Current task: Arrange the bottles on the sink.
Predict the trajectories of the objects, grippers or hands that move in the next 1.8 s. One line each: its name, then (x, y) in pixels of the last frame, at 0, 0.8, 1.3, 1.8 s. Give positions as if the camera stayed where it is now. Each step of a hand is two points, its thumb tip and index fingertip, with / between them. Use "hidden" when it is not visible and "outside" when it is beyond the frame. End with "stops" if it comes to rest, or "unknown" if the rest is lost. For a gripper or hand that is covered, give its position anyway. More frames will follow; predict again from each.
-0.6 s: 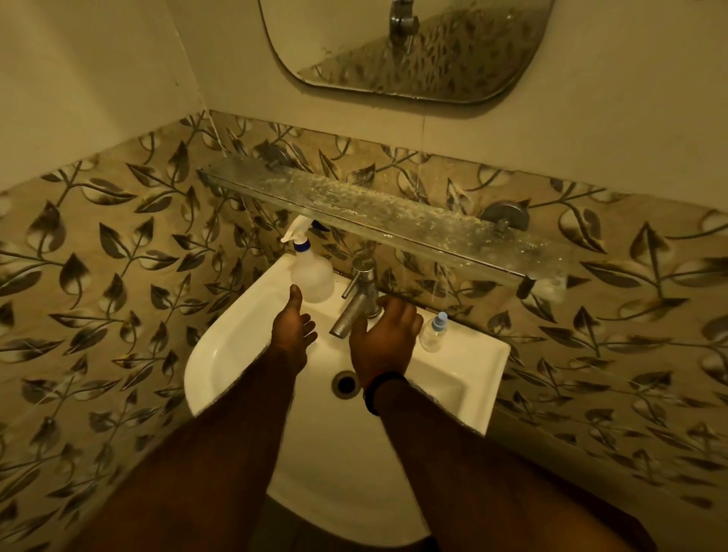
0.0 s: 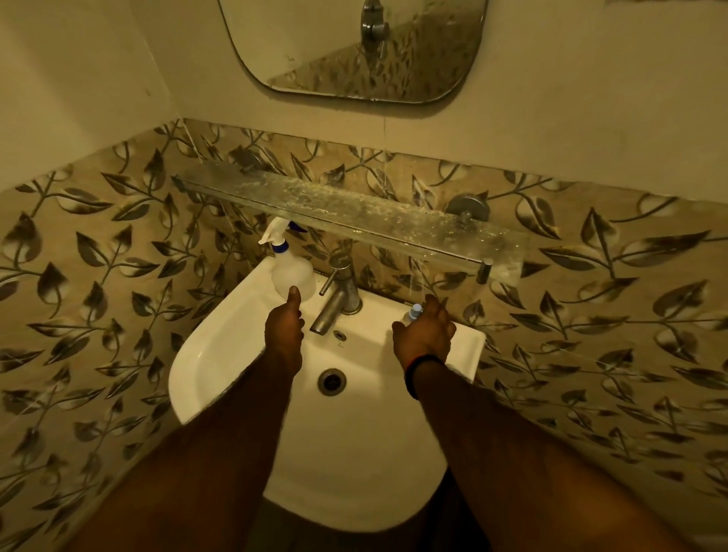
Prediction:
small clear bottle with light blue cap: (412, 320) (313, 365) (260, 320) (292, 294)
left hand: (292, 288)/(298, 305) (285, 355)/(290, 347) (256, 334)/(258, 322) (285, 299)/(297, 295)
right hand: (397, 321)/(428, 298) (306, 367)/(309, 355) (257, 321)/(258, 315) (291, 290)/(295, 284)

